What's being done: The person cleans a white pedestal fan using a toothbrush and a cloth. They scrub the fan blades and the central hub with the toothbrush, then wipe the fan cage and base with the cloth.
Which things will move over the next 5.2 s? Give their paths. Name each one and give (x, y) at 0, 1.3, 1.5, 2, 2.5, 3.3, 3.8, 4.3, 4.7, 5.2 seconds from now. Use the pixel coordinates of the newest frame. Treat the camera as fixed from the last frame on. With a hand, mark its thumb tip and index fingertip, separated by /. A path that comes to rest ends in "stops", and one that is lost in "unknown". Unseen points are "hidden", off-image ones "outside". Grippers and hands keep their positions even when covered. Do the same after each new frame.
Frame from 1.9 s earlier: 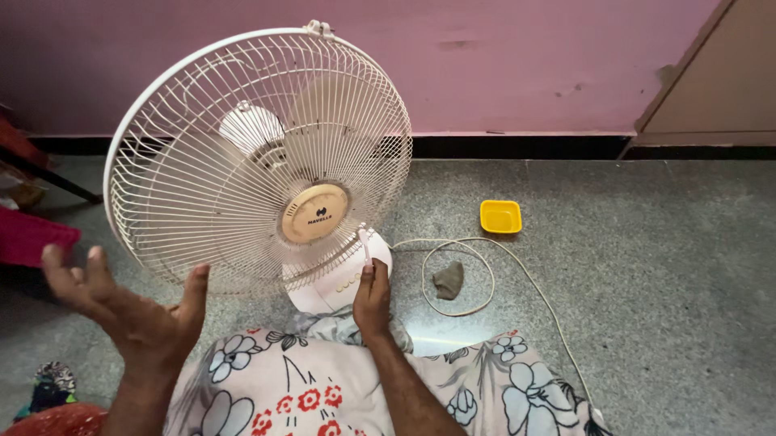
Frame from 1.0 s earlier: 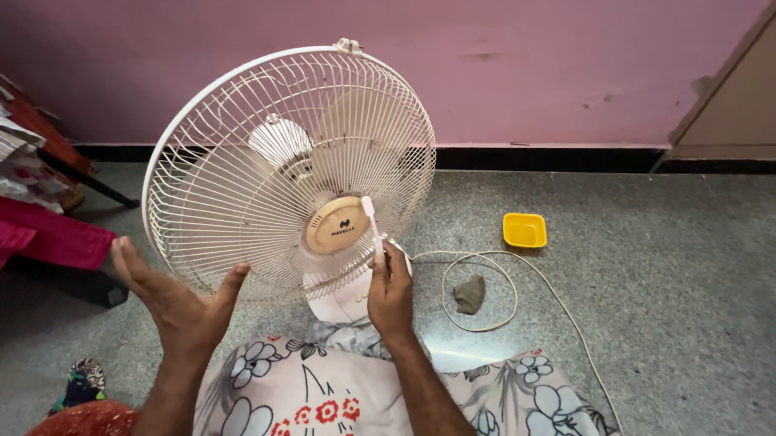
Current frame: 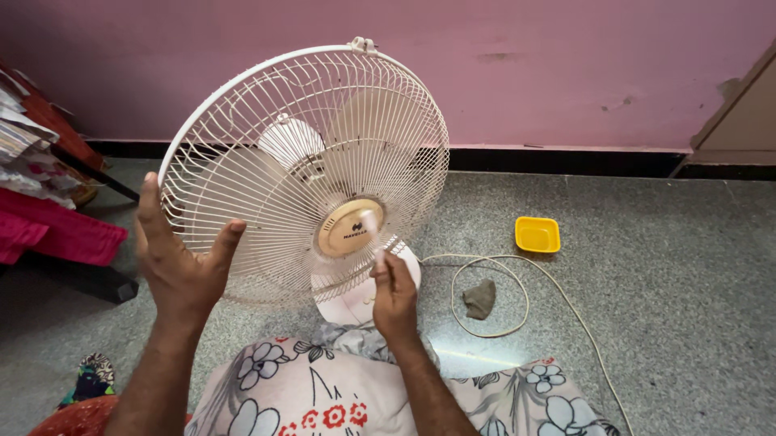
white toothbrush: (377, 246) (363, 250) (371, 243) (354, 251) (358, 263) (360, 249) (370, 253) (556, 241) stops
left hand: (245, 225)/(153, 180) (249, 225)/(153, 182) (249, 227)/(154, 180) (251, 226)/(155, 184) (251, 224)/(156, 183) (252, 227)/(152, 181) (249, 224)/(150, 185) (244, 237)/(197, 237) (235, 261)/(222, 283) (235, 256)/(226, 284)
right hand: (380, 267)/(376, 254) (376, 270)/(370, 258) (378, 267)/(375, 255) (366, 272)/(361, 264) (368, 278)/(363, 267) (371, 267)/(367, 258) (383, 268)/(383, 268) (561, 249)/(563, 250) (557, 252)/(560, 252) (563, 254)/(559, 257)

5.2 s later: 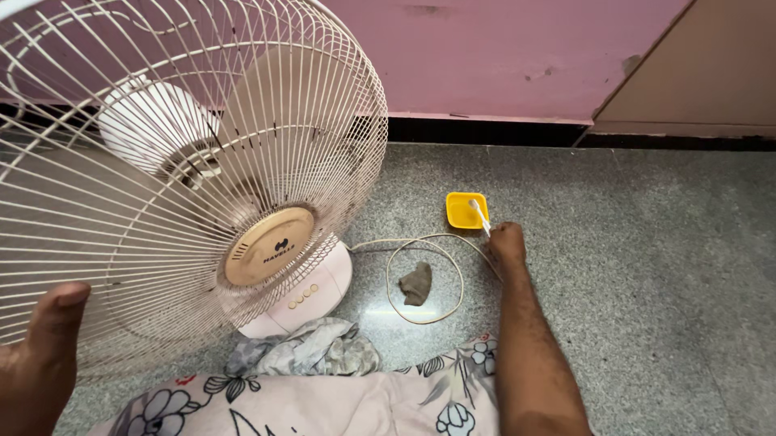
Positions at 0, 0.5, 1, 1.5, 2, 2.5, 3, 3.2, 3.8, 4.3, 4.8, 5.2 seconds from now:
white toothbrush: (484, 220) (476, 221) (492, 207) (489, 215) (305, 275) (288, 284) (317, 252) (298, 275) (304, 258) (326, 242) (306, 256) (314, 262)
white pedestal fan: (222, 201) (223, 200) (223, 195) (218, 220) (203, 240) (200, 245) (211, 237) (209, 237) (212, 235) (215, 232) stops
left hand: (83, 304)/(75, 344) (89, 309)/(77, 330) (87, 293)/(43, 329) (100, 280)/outside (87, 294)/outside (86, 298)/outside (93, 294)/outside (93, 295)/outside (96, 296)/outside (96, 296)/outside (99, 290)/outside (103, 289)/outside
right hand: (494, 231)/(490, 234) (487, 231)/(487, 225) (502, 221)/(504, 218) (491, 219)/(484, 222) (322, 304)/(315, 296) (309, 299)/(307, 296) (319, 281)/(319, 283) (313, 286)/(311, 286) (311, 277)/(311, 278) (322, 275)/(316, 274) (313, 283)/(312, 283) (310, 291)/(307, 290)

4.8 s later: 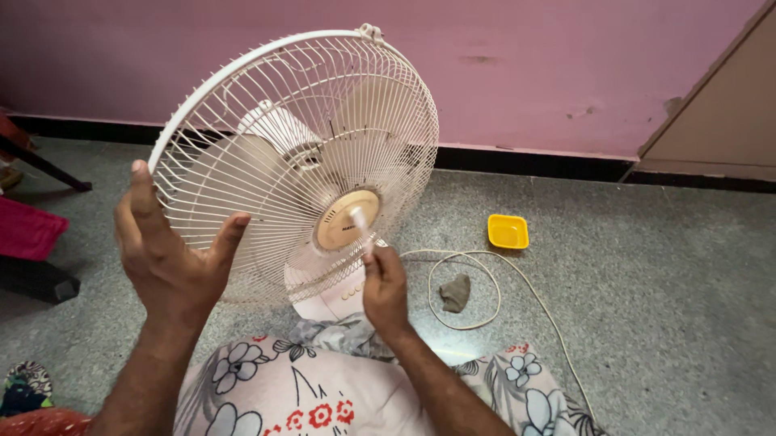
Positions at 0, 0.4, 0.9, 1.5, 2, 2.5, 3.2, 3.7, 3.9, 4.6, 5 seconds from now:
white toothbrush: (366, 237) (370, 247) (349, 259) (358, 260) (346, 253) (371, 232) (355, 241) (379, 229) (381, 232) (378, 243) (377, 243)
right hand: (369, 260)/(368, 260) (365, 270)/(362, 270) (354, 275)/(355, 277) (363, 271)/(362, 270) (361, 264)/(361, 262) (374, 248)/(372, 248) (366, 258)/(366, 256) (377, 249)/(374, 250) (375, 253)/(373, 256) (373, 263)/(370, 264) (374, 260)/(373, 262)

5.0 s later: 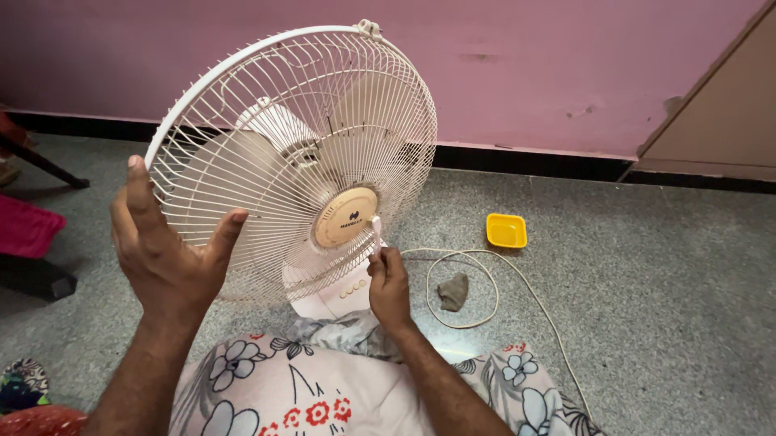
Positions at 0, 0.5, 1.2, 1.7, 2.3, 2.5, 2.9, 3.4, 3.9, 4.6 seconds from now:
white toothbrush: (377, 240) (347, 260) (343, 260) (343, 259) (387, 237) (383, 221) (383, 219) (342, 245) (366, 229) (355, 239)
right hand: (373, 256)/(373, 258) (351, 272)/(352, 272) (351, 270)/(353, 268) (351, 271)/(354, 268) (389, 251)/(387, 249) (384, 242)/(382, 241) (383, 244)/(378, 244) (360, 257)/(361, 252) (369, 250)/(371, 249) (363, 255)/(367, 251)

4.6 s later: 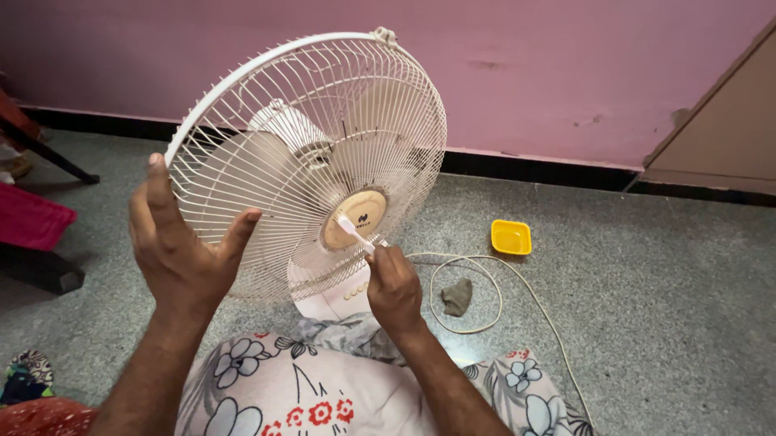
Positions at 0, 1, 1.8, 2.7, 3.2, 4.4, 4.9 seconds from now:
white toothbrush: (363, 241) (379, 234) (358, 256) (392, 216) (372, 228) (331, 261) (334, 270)
right hand: (369, 257)/(374, 253) (382, 251)/(382, 250) (374, 263)/(373, 265) (395, 240)/(397, 238) (378, 247)/(380, 245) (326, 285)/(327, 285) (331, 283)/(332, 282)

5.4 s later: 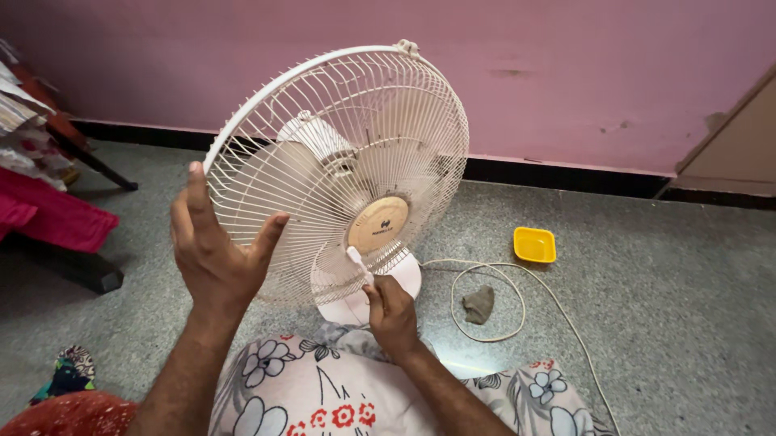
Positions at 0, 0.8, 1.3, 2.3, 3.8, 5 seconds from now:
white toothbrush: (365, 271) (378, 274) (391, 269) (425, 243) (365, 289) (358, 290)
right hand: (366, 288)/(368, 290) (380, 285)/(384, 281) (400, 279)/(404, 272) (430, 262)/(430, 259) (365, 286)/(362, 291) (350, 299)/(348, 305)

